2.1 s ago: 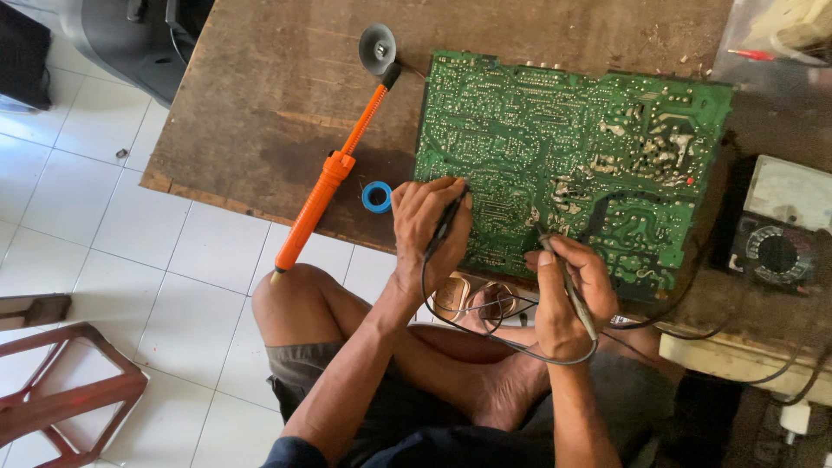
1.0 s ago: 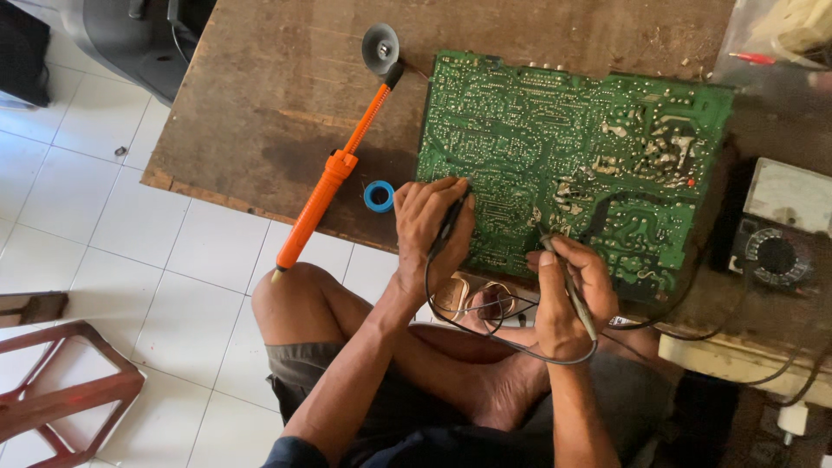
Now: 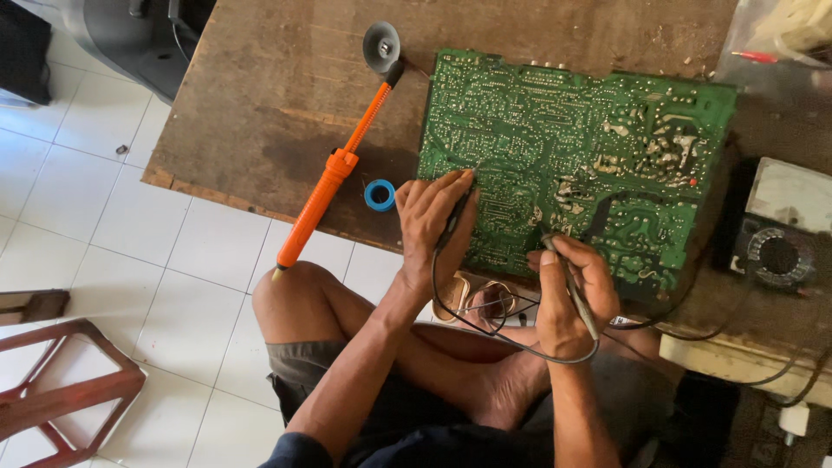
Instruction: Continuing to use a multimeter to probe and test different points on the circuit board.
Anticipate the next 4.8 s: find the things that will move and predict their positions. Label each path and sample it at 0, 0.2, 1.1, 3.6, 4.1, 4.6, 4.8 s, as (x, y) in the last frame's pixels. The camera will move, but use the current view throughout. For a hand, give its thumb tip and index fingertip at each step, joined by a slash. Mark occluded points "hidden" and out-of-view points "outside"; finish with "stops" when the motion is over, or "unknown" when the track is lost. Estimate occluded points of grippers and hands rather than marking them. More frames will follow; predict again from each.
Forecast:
black multimeter probe: (455, 214) (456, 217) (455, 304) hidden hidden hidden hidden
grey multimeter probe: (573, 286) (573, 285) (566, 303) hidden hidden hidden hidden
orange desoldering pump: (341, 162) (341, 162) (341, 162) (361, 270) (414, 294) (468, 359) (485, 391)
orange soldering iron: hidden hidden hidden outside outside (831, 348) (654, 306)
left hand: (481, 194)/(474, 177) (484, 195)/(477, 179) (482, 288)/(481, 260) (376, 278)/(380, 267) (445, 309)/(413, 288) (499, 388)/(484, 326) (521, 433)/(490, 369)
right hand: (551, 255)/(558, 246) (551, 255)/(558, 248) (543, 280)/(552, 262) outside unknown

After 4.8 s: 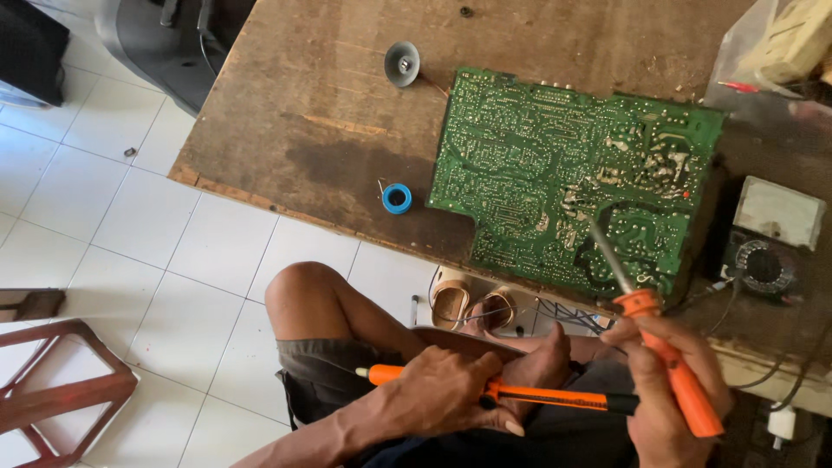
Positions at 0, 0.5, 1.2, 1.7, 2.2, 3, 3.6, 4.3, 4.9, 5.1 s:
orange desoldering pump: (484, 389) (496, 391) (426, 362) (347, 311) (343, 326) (379, 330) stops
orange soldering iron: (641, 309) (544, 296) (628, 273) (595, 255) (571, 234) (555, 229) (567, 231) (552, 230) stops
left hand: (517, 427)/(488, 370) (546, 434)/(507, 377) (443, 386)/(446, 349) (372, 328)/(360, 304) (379, 329)/(370, 316) (411, 336)/(399, 324) (410, 335)/(398, 325) (412, 337)/(402, 323) stops
right hand: (644, 350)/(652, 329) (529, 348)/(535, 322) (639, 315)/(646, 287) (605, 283)/(619, 264) (580, 254)/(591, 240) (565, 246)/(574, 233) (579, 254)/(589, 239) (564, 251)/(574, 237) stops

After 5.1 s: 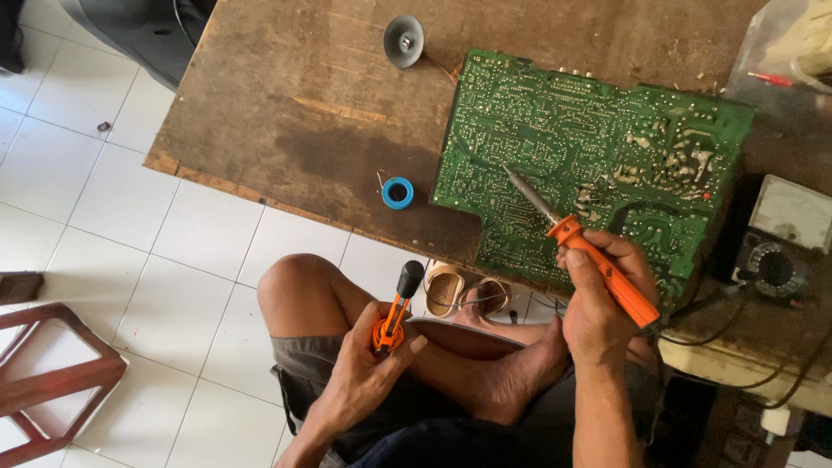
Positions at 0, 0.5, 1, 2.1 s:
orange desoldering pump: (389, 331) (387, 330) (410, 294) (434, 159)
left hand: (421, 338)/(409, 321) (423, 335)/(407, 323) (451, 288)/(435, 285) (446, 191)/(438, 120)
right hand: (578, 255)/(589, 239) (555, 261)/(572, 246) (562, 261)/(578, 246) (589, 246)/(594, 234)

